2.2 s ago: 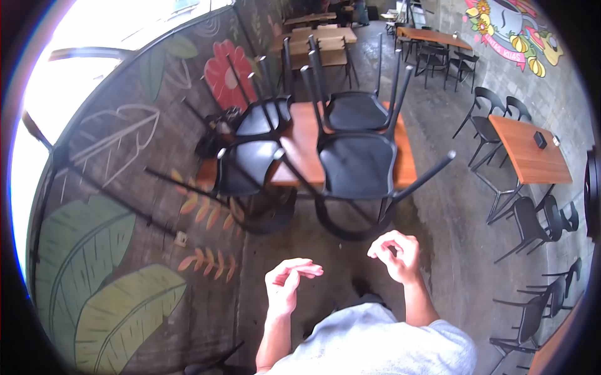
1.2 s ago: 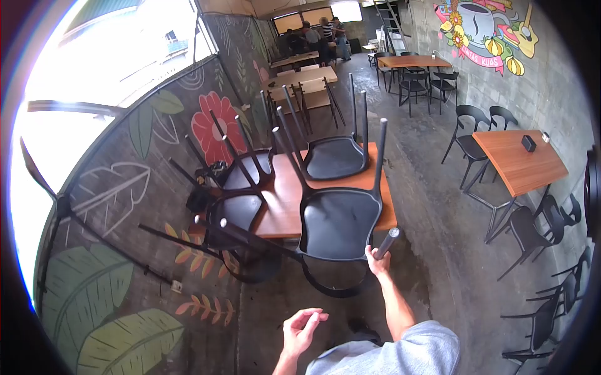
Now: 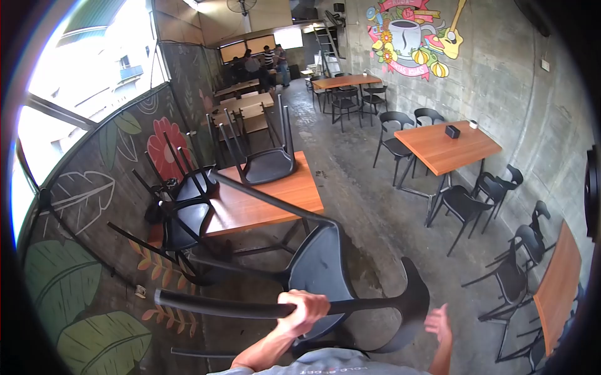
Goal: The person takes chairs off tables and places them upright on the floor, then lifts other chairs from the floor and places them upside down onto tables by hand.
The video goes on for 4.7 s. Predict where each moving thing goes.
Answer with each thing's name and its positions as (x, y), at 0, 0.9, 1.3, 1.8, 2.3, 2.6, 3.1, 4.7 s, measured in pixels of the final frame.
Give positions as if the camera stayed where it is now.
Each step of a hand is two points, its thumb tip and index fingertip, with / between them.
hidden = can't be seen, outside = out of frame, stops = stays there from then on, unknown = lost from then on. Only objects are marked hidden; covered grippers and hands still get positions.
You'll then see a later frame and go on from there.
black plastic chair: (321, 281) (322, 288) (326, 291) (301, 286) (295, 272) stops
black plastic chair: (184, 228) (184, 228) (184, 228) (184, 228) (184, 228) (184, 228) (184, 228) (198, 256)
left hand: (302, 310)/(300, 319) (217, 323)/(235, 322) (276, 304)/(291, 318) (272, 300)/(276, 302) (266, 296)/(268, 296) (266, 292)/(268, 294) (214, 306)/(221, 305) (170, 255)/(169, 260)
right hand: (442, 307)/(431, 313) (387, 307)/(389, 329) (322, 307)/(334, 331) (275, 300)/(287, 309) (271, 293)/(286, 302) (277, 296)/(290, 294) (227, 315)/(225, 317) (151, 258)/(154, 249)

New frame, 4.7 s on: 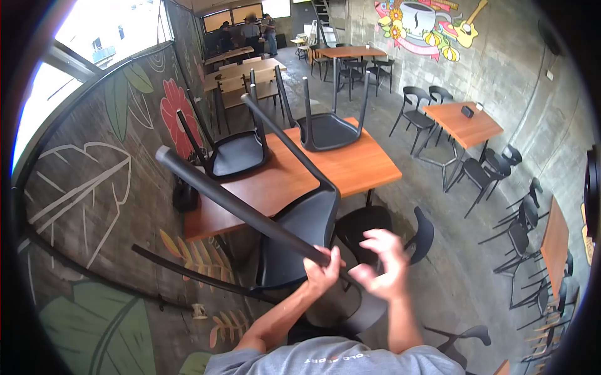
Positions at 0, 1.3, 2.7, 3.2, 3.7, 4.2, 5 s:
black plastic chair: (296, 242) (328, 293) (273, 274) (274, 276) (284, 272) (296, 265) (296, 265)
left hand: (337, 249)/(332, 259) (269, 326)/(282, 326) (255, 317)/(252, 312) (244, 318)/(241, 316) (248, 312)/(242, 310) (445, 249)/(444, 246) (489, 164)/(486, 176)
right hand: (360, 264)/(372, 247) (391, 326)/(400, 334) (270, 317)/(281, 313) (313, 302)/(320, 300) (324, 293)/(328, 292) (451, 255)/(445, 250) (483, 186)/(483, 187)

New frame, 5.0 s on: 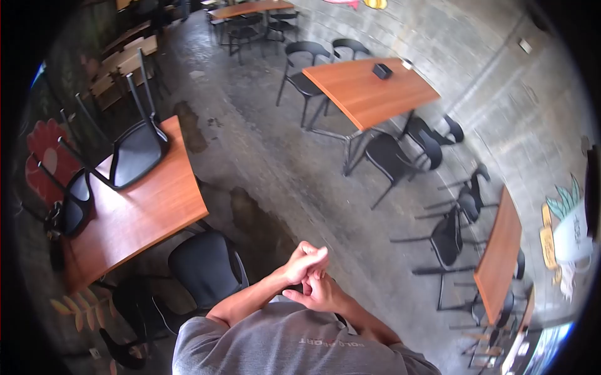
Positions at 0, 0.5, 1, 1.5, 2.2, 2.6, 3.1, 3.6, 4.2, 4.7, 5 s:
black plastic chair: (138, 153) (138, 153) (138, 153) (138, 153) (138, 153) (138, 153) (136, 151) (127, 135) (137, 101) (148, 85) (143, 82)
left hand: (320, 245)/(308, 269) (375, 109)/(365, 123) (334, 56)/(329, 63) (278, 17)/(284, 26) (223, 14)/(231, 18) (182, 30)/(179, 30) (141, 82)/(142, 84) (116, 85)/(120, 82) (139, 39)/(142, 39) (180, 40)/(176, 41) (181, 56)/(176, 61)
right hand: (286, 296)/(303, 285) (360, 153)/(352, 146) (313, 99)/(307, 91) (286, 25)/(286, 26) (227, 46)/(225, 49) (180, 46)/(175, 46) (143, 73)/(141, 76) (116, 97)/(114, 101) (101, 102)/(110, 104) (110, 76)/(117, 68) (123, 61)/(123, 60)

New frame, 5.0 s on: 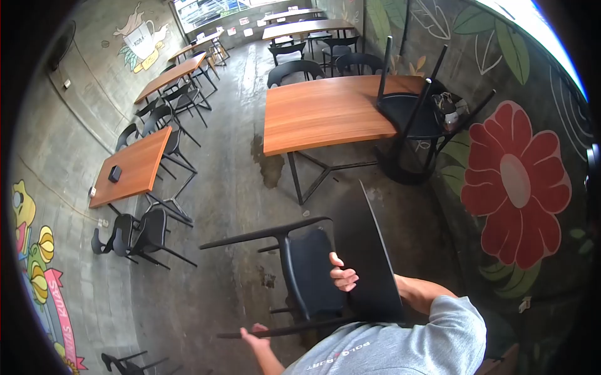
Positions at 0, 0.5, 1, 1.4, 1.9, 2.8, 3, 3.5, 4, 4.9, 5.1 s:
black plastic chair: (319, 277) (349, 229) (336, 212) (334, 208) (332, 203) stops
black plastic chair: (411, 117) (411, 117) (411, 117) (411, 117) (411, 117) (412, 120) (419, 119) (478, 162) (502, 182) (478, 172) (458, 175)
left hand: (239, 328)/(254, 328) (292, 257)/(308, 253) (325, 248)/(324, 249) (327, 243)/(324, 246) (414, 203)/(411, 206) (472, 118)/(469, 120) (471, 101)/(469, 109) (488, 89)/(494, 104) (457, 149)/(467, 164) (483, 173)/(479, 187) (481, 169)/(460, 179)
right hand: (344, 256)/(347, 262) (319, 262)/(328, 279) (331, 249)/(342, 250) (366, 237)/(368, 230) (450, 217)/(446, 222) (489, 207)/(486, 211) (495, 211)/(491, 216) (531, 194)/(525, 198) (553, 192)/(556, 201) (500, 173)/(508, 196) (472, 170)/(481, 189)

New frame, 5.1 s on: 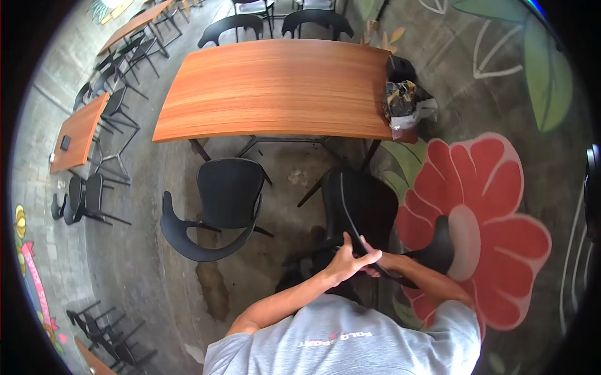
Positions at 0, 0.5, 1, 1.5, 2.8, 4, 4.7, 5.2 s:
black plastic chair: (366, 216) (355, 192) (345, 197) (344, 196) hidden hidden (335, 205) (335, 205)
black plastic chair: (88, 196) (88, 196) (88, 196) (88, 196) (88, 196) (88, 196) (86, 197) (75, 199)
left hand: (370, 250)/(346, 236) (326, 218)/(324, 218) (312, 247)/(310, 243) (308, 242)/(303, 239) (106, 325)/(105, 321) (51, 231)/(52, 228) (82, 219)/(87, 223) (71, 199)/(69, 208)
right hand: (364, 237)/(370, 267) (323, 212)/(327, 229) (311, 237)/(324, 245) (325, 232)/(335, 234) (107, 304)/(110, 302) (56, 226)/(60, 226) (68, 233)/(73, 236) (66, 254)/(70, 259)

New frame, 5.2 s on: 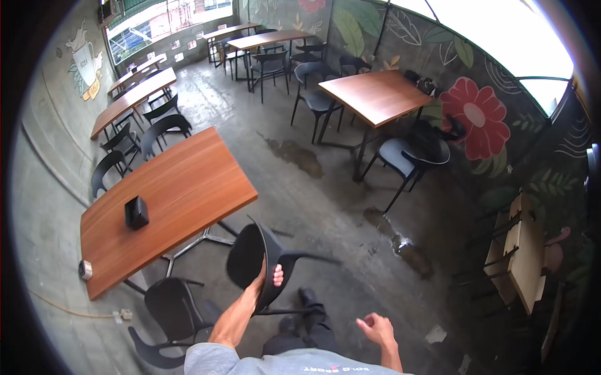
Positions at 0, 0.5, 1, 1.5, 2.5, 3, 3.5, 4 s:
black plastic chair: (258, 262) (324, 282) (328, 272) (250, 229) (206, 205) stops
left hand: (267, 254)/(274, 271) (236, 315)/(244, 314) (290, 327)/(261, 284) (203, 278)/(212, 295) (160, 237)/(160, 253) (168, 245)/(164, 245) (175, 286)/(177, 290) (163, 355)/(170, 363)
right hand: (359, 320)/(367, 320) (452, 281)/(427, 286) (254, 294)/(259, 290) (215, 305)/(203, 301) (250, 194)/(260, 195) (248, 227)/(259, 222) (213, 294)/(213, 291) (240, 369)/(233, 364)

